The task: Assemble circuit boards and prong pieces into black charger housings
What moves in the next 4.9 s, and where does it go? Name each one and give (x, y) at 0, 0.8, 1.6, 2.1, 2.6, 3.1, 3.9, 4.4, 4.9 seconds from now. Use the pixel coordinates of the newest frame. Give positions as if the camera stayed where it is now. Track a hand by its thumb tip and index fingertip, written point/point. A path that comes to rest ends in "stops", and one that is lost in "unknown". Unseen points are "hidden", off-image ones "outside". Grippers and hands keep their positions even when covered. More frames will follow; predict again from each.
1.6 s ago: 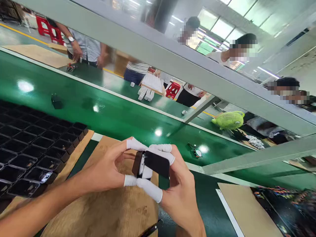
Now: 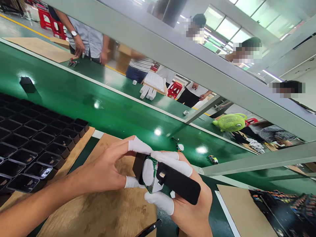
circuit board with black prong piece: (160, 176) (163, 177) (162, 180) (161, 178) (159, 176) (160, 175) (175, 185) (162, 177) (160, 176)
right hand: (141, 194)/(158, 157) (149, 195)/(162, 158) (148, 199)/(163, 162) (146, 198)/(162, 160) (146, 194)/(158, 159) (147, 194)/(161, 158) (164, 209)/(173, 162) (147, 194)/(162, 159) (145, 196)/(160, 159)

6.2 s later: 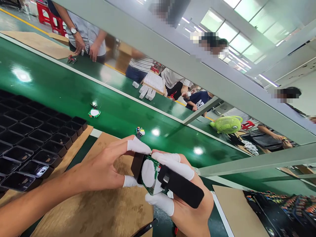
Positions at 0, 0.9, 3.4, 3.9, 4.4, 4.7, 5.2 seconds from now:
black charger housing: (138, 167) (138, 167) hidden hidden hidden outside outside
circuit board with black prong piece: (159, 176) (155, 173) hidden hidden hidden outside outside
circuit board with black prong piece: (140, 132) (140, 132) (90, 108) (92, 105) (107, 175) (99, 183) (99, 183)
right hand: (144, 195)/(160, 158) (141, 191)/(155, 156) (87, 101)/(94, 98) (87, 102)/(94, 99) (101, 169)/(107, 162) outside/(87, 234) outside/(88, 232)

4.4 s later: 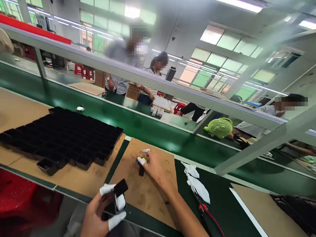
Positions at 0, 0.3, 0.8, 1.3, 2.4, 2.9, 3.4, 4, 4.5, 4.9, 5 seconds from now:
black charger housing: hidden (131, 196) (132, 197) (132, 196) (131, 192) (138, 192) (163, 199) (148, 194) (145, 198) stops
circuit board with black prong piece: hidden (136, 193) (137, 192) (136, 193) (137, 188) (145, 184) (153, 183) (158, 191) (147, 194) (150, 196) (150, 195)
right hand: (139, 157)/(141, 154) (141, 193)/(142, 183) (142, 187)/(143, 181) (142, 188)/(140, 183) (129, 217)/(135, 200) (146, 199)/(146, 193) (162, 204)/(160, 197) (153, 206)/(156, 200) (151, 201)/(153, 179) (153, 189)/(151, 188) (153, 188)/(152, 188)

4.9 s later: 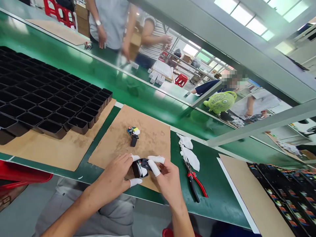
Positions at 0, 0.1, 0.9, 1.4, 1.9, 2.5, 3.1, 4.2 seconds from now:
black charger housing: (139, 169) (139, 169) (139, 168) (139, 168) (140, 168) (141, 169) (145, 172) (148, 172)
circuit board with black prong piece: (143, 167) (144, 166) (142, 164) (142, 163) (143, 163) (143, 165) (149, 169) (152, 169)
left hand: (138, 178)/(140, 164) (138, 177)/(140, 165) (133, 175)/(139, 170) (128, 178)/(139, 169) (131, 177)/(140, 168) (127, 181)/(138, 162) (128, 166)/(133, 156) (129, 166)/(130, 159)
right hand: (147, 161)/(145, 159) (148, 160)/(146, 159) (143, 175)/(141, 167) (142, 176)/(139, 165) (145, 174)/(141, 164) (144, 177)/(144, 166) (146, 180)/(146, 171) (150, 177)/(148, 167)

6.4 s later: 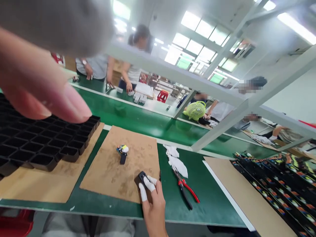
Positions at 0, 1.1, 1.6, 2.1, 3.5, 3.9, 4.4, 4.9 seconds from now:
black charger housing: (142, 180) (144, 183) (154, 174) (156, 180) (148, 184) (162, 191) (145, 183) (143, 185)
circuit board with black prong piece: (143, 176) (138, 182) (138, 181) (136, 181) (135, 183) (136, 184) (137, 186) (136, 187)
right hand: (141, 190)/(140, 182) (138, 193)/(137, 180) (140, 193)/(139, 178) (138, 190)/(134, 180) (137, 190)/(133, 182) (159, 195)/(150, 183) (136, 193)/(134, 187) (137, 198)/(133, 185)

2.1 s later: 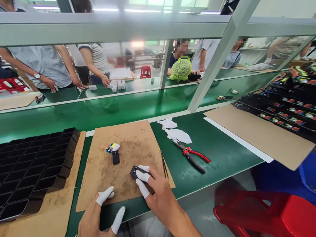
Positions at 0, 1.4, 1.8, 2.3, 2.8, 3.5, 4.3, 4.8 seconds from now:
black charger housing: (136, 174) (124, 186) (145, 187) (122, 184) (118, 189) (131, 176) (116, 172) (127, 103)
circuit board with black prong piece: (135, 172) (135, 175) (136, 176) (137, 176) (137, 179) (137, 172) (138, 166) hidden
right hand: (141, 180)/(131, 172) (139, 181)/(131, 174) (162, 177)/(151, 167) (140, 184)/(135, 180) (143, 188)/(131, 179) (152, 170)/(149, 165) (138, 174)/(138, 164) (127, 104)/(130, 100)

